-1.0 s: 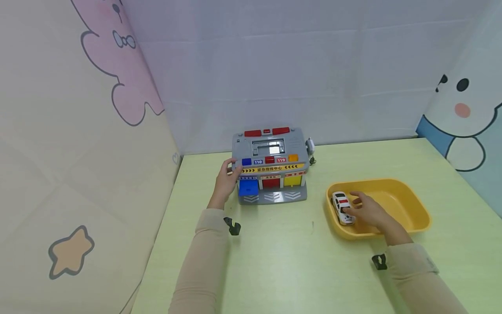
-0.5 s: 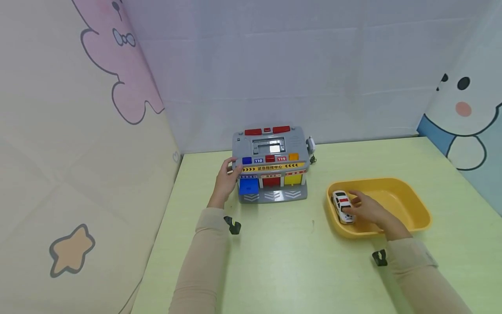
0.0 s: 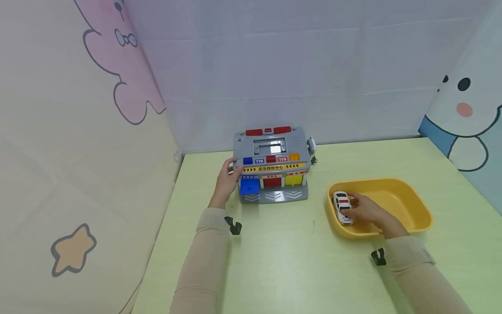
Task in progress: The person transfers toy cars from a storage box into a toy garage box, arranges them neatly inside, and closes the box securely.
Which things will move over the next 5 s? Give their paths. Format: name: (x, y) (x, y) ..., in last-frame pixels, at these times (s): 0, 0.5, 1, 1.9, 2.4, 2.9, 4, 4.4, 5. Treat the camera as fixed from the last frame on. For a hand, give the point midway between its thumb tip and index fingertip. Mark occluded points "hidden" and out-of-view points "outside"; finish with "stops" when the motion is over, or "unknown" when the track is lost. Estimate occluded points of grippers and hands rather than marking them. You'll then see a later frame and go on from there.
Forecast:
white toy police car: (343, 208) (343, 208) (342, 209) (344, 207) (347, 205) (348, 198) (314, 202) (302, 205) (286, 206)
right hand: (342, 202) (341, 203) (338, 205) (342, 202) (345, 199) (347, 192) (313, 196) (301, 199) (284, 200)

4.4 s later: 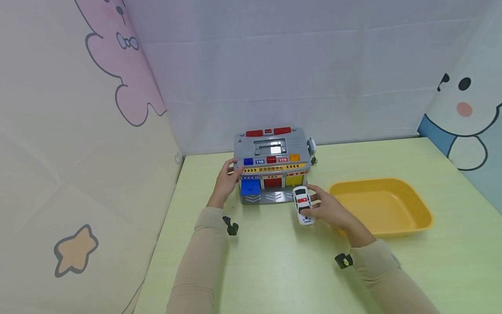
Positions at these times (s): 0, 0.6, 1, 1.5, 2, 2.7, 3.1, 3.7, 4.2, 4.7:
white toy police car: (303, 205) (286, 206) (282, 206) (271, 205) (265, 203) (260, 202) (257, 201) stops
right hand: (302, 199) (285, 200) (280, 199) (270, 198) (264, 198) (259, 197) stops

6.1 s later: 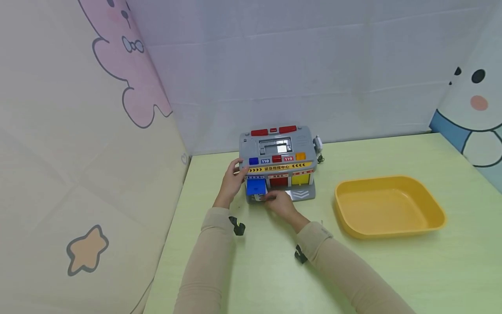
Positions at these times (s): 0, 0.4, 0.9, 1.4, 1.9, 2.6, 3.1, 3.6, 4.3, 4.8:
right hand: (263, 202) (262, 202) (265, 194) (262, 192) (264, 194) (263, 192) (263, 193) (265, 193) (273, 187) (280, 185)

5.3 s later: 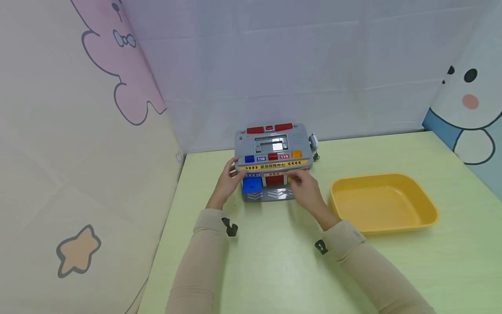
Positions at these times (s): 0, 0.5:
right hand: (288, 178) (296, 169)

